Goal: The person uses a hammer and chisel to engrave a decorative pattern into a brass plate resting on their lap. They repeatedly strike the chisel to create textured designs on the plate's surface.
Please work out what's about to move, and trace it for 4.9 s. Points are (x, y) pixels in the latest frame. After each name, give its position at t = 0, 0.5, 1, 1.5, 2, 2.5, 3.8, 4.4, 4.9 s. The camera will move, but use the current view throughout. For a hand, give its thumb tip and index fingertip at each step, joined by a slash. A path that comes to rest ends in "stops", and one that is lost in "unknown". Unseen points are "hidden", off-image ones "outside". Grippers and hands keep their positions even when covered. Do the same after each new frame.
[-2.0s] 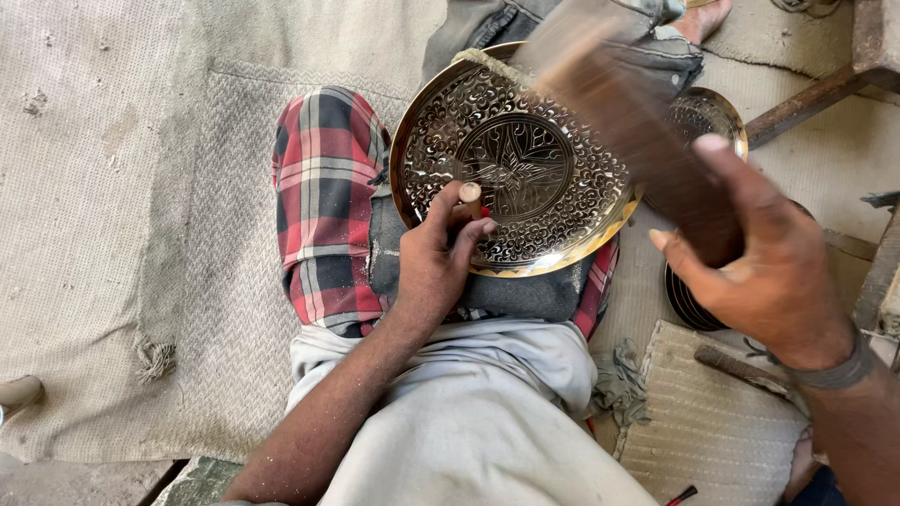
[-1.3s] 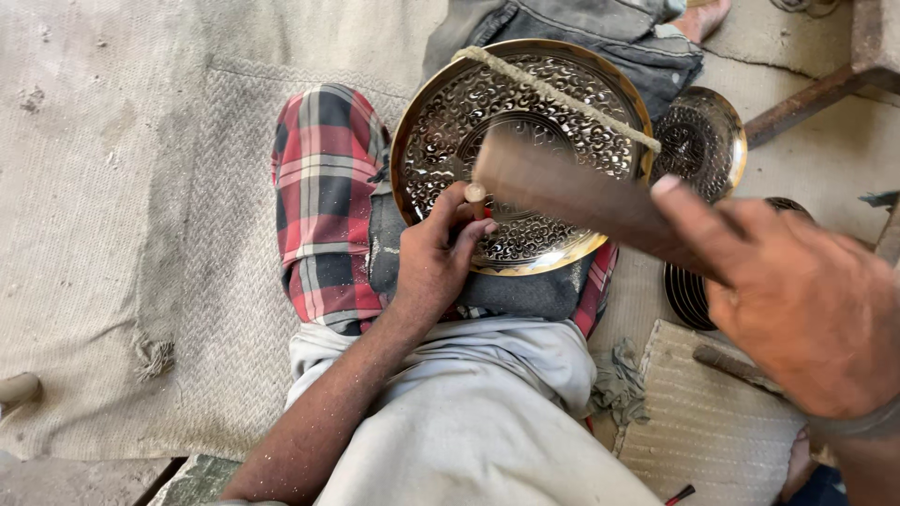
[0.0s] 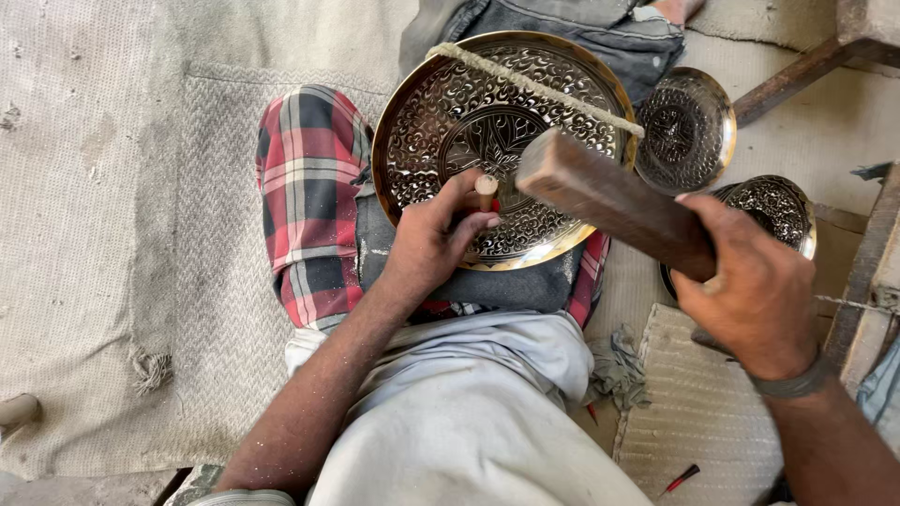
wooden bar mallet: (640, 218) (734, 161) (639, 216) (640, 219) (700, 247) (606, 293) (601, 301) (630, 271) (718, 213)
orange and red chisel: (488, 195) (497, 196) (495, 199) (497, 198) (545, 216) (547, 243) (541, 250) (529, 214) (525, 211)
left hand: (491, 221)/(482, 179) (501, 222)/(491, 179) (497, 220)/(492, 178) (499, 222)/(493, 181) (531, 239)/(562, 203) (527, 256)/(583, 241) (521, 258)/(576, 254) (521, 239)/(544, 190) (517, 239)/(536, 190)
right hand: (673, 257)/(688, 199) (681, 228)/(710, 164) (696, 257)/(690, 187) (717, 272)/(699, 193) (637, 288)/(680, 251) (598, 324)/(634, 304) (605, 327)/(646, 304) (607, 312)/(641, 275) (657, 274)/(685, 224)

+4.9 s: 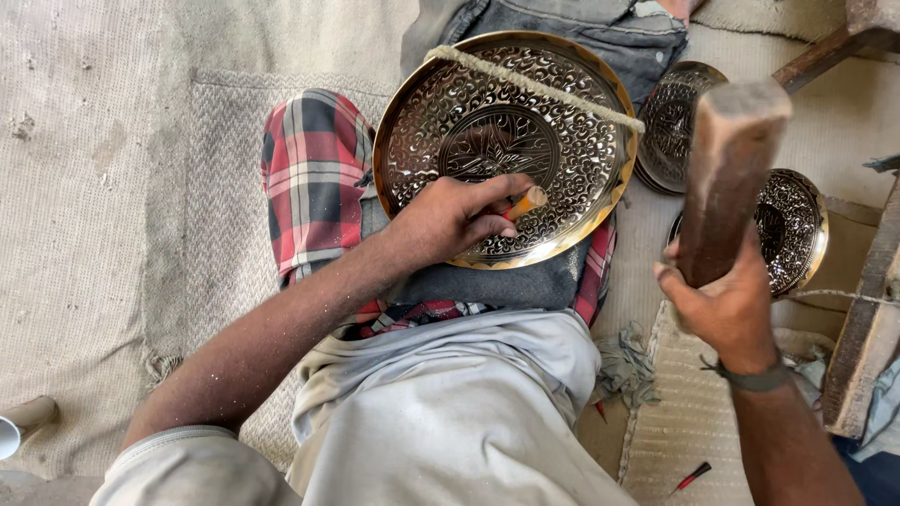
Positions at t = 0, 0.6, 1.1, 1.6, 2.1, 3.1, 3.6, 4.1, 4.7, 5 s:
engraved large brass plate: (503, 150) (503, 150) (503, 150) (503, 150) (503, 150) (503, 150) (503, 150) (503, 150) (522, 152) (532, 120)
wooden bar mallet: (721, 201) (673, 227) (693, 239) (681, 228) (670, 239) (635, 264) (682, 277) (621, 281) hidden hidden
orange and red chisel: (520, 207) (520, 205) (517, 210) (514, 213) (518, 217) (516, 222) (520, 243) (351, 68) (377, 129) (396, 160)
left hand: (514, 236)/(531, 186) (512, 233)/(534, 184) (510, 231)/(534, 183) (505, 240)/(529, 189) (505, 241)/(534, 192) (503, 245)/(534, 197) (504, 261)/(544, 222) (369, 88)/(343, 31) (400, 130)/(393, 114) (419, 160)/(397, 161)
right hand: (660, 266)/(687, 214) (662, 278)/(689, 230) (674, 294)/(698, 233) (657, 287)/(690, 237) (651, 292)/(676, 248) (643, 304)/(670, 258) (625, 301)/(661, 267) (601, 311)/(629, 289) (602, 187)/(604, 176) (628, 149)/(632, 126)

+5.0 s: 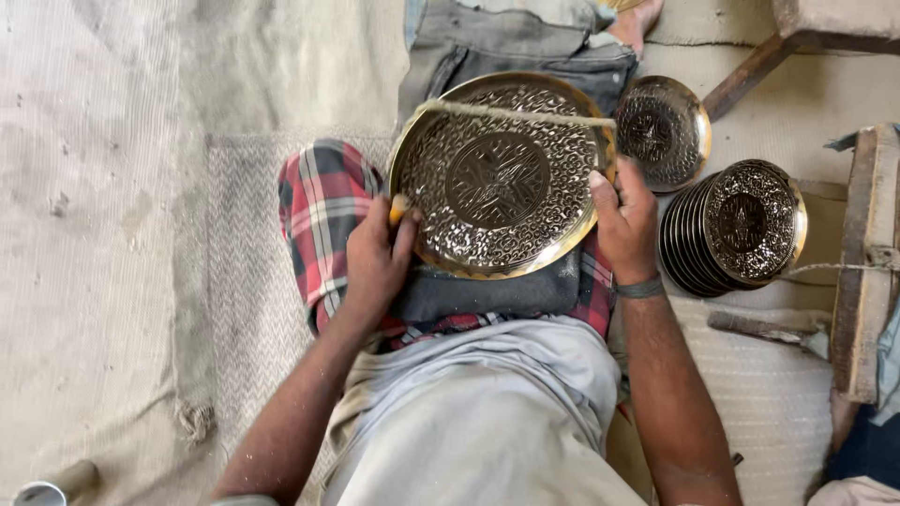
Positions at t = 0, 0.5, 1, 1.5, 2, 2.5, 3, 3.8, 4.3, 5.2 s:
engraved large brass plate: (499, 176) (526, 174) (542, 159) stops
wooden bar mallet: hidden hidden (616, 294) (688, 343) (675, 353) (636, 356) (643, 351) (669, 299) (706, 373) (619, 381)
orange and red chisel: (397, 212) (383, 192) (550, 230) (580, 260) (578, 274) (569, 279) (564, 271) (555, 250) (560, 291) (545, 290)
left hand: (416, 210)/(397, 212) (408, 197)/(390, 174) (551, 254)/(571, 205) (570, 281)/(601, 250) (561, 282)/(602, 270) (549, 286)/(595, 279) (544, 286)/(584, 262) (537, 272)/(564, 238) (540, 294)/(585, 289) (529, 292)/(568, 291)
right hand: (593, 179)/(594, 159) (623, 207)/(615, 195) (608, 322)/(625, 302) (642, 381)/(682, 358) (645, 399)/(694, 354) (628, 412)/(672, 366) (647, 394)/(705, 345) (678, 365)/(698, 291) (632, 393)/(686, 366) (601, 427)/(647, 383)

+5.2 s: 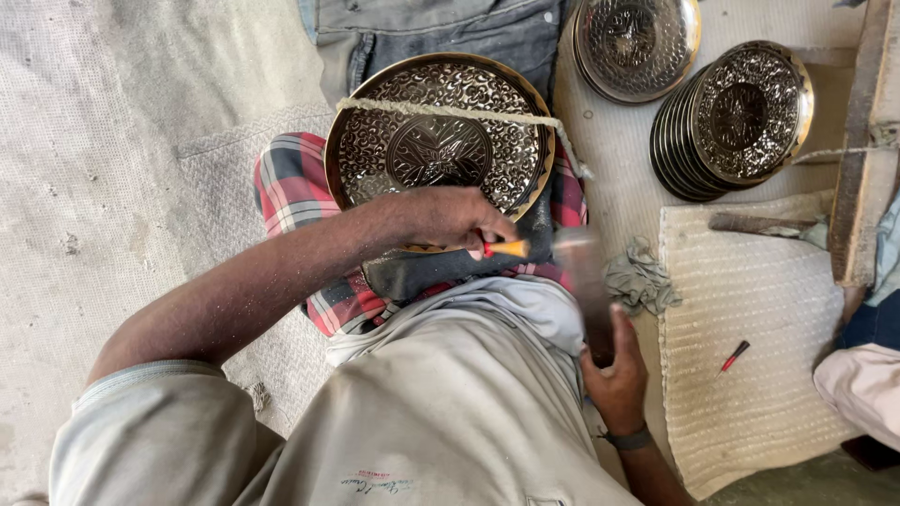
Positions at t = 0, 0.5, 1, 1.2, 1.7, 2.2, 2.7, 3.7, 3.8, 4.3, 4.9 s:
wooden bar mallet: (592, 309) (575, 277) (614, 234) (613, 236) (611, 239) (659, 147) (625, 223) (608, 234) (598, 205) (588, 214) (613, 207)
orange and red chisel: (501, 247) (492, 231) (481, 219) (481, 219) (471, 187) (472, 202) stops
left hand: (486, 253)/(522, 244) (474, 251)/(506, 224) (468, 242)/(490, 205) (468, 242)/(487, 205) (480, 214)/(470, 171) (477, 225)/(469, 177) (474, 225)/(469, 182) (469, 230)/(469, 185) (472, 228)/(468, 181) (468, 229)/(466, 186) (462, 231)/(463, 194)
right hand: (581, 351)/(615, 308) (593, 326)/(625, 270) (601, 297)/(619, 228) (597, 296)/(623, 225) (587, 291)/(621, 234) (605, 225)/(641, 147) (619, 247)/(611, 170) (611, 259)/(618, 187) (604, 259)/(619, 187) (598, 266)/(616, 194) (585, 266)/(617, 200)

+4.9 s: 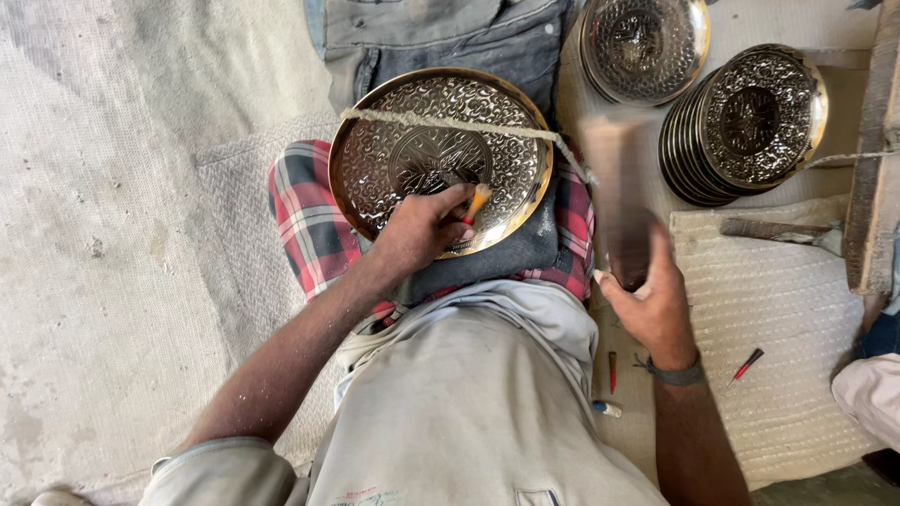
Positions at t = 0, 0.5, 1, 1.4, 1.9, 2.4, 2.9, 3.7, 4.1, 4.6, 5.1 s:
wooden bar mallet: (622, 214) (626, 215) (625, 223) (567, 250) (561, 254) (561, 262) (556, 265) (542, 104) (614, 208) (691, 288) (605, 295)
orange and red chisel: (474, 208) (471, 210) (469, 213) (465, 214) (464, 219) (463, 216) (462, 217) (398, 193) (518, 215) (522, 241) (519, 258)
left hand: (468, 236)/(470, 199) (469, 239)/(464, 206) (462, 240)/(468, 202) (457, 239)/(465, 204) (458, 241)/(467, 205) (451, 240)/(463, 202) (445, 242)/(462, 206) (411, 215)/(395, 173) (503, 240)/(526, 200) (505, 258)/(546, 229) (504, 265)/(545, 255)
right hand: (592, 272)/(625, 206) (586, 277)/(618, 209) (578, 289)/(608, 225) (581, 295)/(598, 232) (578, 306)/(594, 240) (578, 303)/(591, 239) (573, 298)/(600, 242) (532, 162)/(570, 112) (604, 248)/(636, 212) (617, 310)/(650, 293) (610, 321)/(639, 292)

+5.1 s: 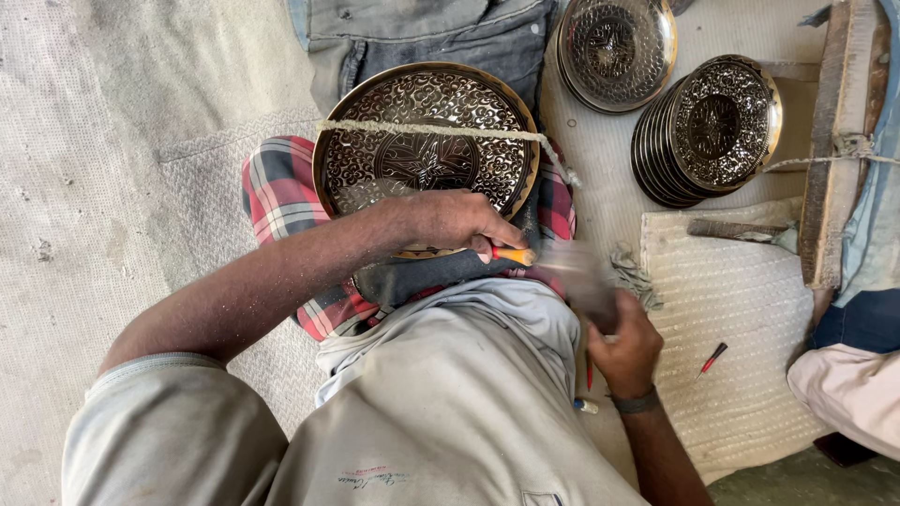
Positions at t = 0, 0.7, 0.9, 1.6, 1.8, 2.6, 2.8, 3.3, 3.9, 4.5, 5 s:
engraved large brass plate: (426, 159) (426, 159) (426, 159) (426, 159) (426, 159) (441, 104) (446, 112) (442, 111) (431, 125) (428, 123) (424, 129)
wooden bar mallet: (588, 292) (632, 269) (628, 254) (601, 224) (574, 228) (592, 39) (585, 88) (591, 29) (591, 47) (557, 46) (631, 275)
orange and red chisel: (508, 254) (504, 240) (502, 230) (475, 213) (464, 190) (344, 65) (341, 64) (336, 65) (338, 95) (323, 96) (506, 204)
pale twisted rope: (432, 129) (432, 129) (432, 129) (432, 129) (432, 129) (427, 59) (430, 69) (431, 80) (419, 93) (398, 58) (398, 58)
left hand: (492, 261)/(533, 251) (488, 256)/(523, 229) (483, 250)/(512, 219) (467, 234)/(482, 196) (463, 211)/(472, 178) (338, 98)/(327, 58) (331, 99)/(326, 56) (326, 100)/(318, 58) (315, 129)/(318, 87) (331, 120)/(325, 87) (492, 228)/(525, 191)
right hand: (592, 317)/(620, 289) (592, 306)/(614, 273) (594, 298)/(615, 266) (596, 273)/(609, 224) (593, 271)/(601, 223) (569, 52)/outside (574, 104)/(573, 78) (573, 58)/(584, 17) (529, 112)/(574, 53) (516, 106)/(543, 37) (593, 303)/(630, 268)

